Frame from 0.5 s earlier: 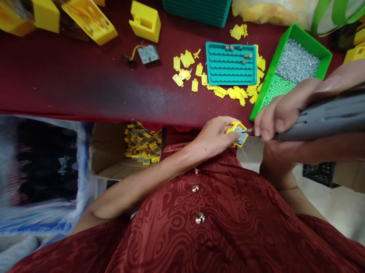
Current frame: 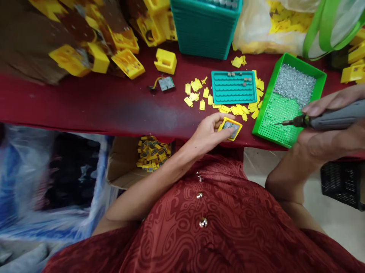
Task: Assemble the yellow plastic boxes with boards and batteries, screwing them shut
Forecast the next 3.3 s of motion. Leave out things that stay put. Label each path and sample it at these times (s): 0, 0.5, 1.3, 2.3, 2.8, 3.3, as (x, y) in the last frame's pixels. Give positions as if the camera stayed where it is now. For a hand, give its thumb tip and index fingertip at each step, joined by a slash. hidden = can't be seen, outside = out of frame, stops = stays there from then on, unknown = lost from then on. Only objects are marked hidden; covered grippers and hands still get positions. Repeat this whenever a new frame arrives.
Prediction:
yellow plastic box with circuit board: (230, 129) (200, 118) (196, 109) (195, 106) (196, 108) (191, 109)
left hand: (237, 131)/(235, 121) (209, 116)/(203, 110) (201, 107)/(203, 97) (197, 102)/(200, 100) (197, 101)/(200, 100) (197, 104)/(193, 100)

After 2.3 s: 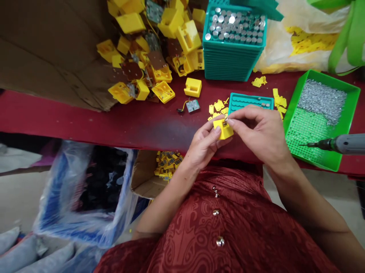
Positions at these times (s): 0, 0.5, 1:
left hand: (227, 126)/(226, 121) (226, 124)/(225, 120) (223, 125)/(218, 120)
right hand: (228, 120)/(221, 121) (259, 102)/(257, 104) (261, 108)/(256, 112)

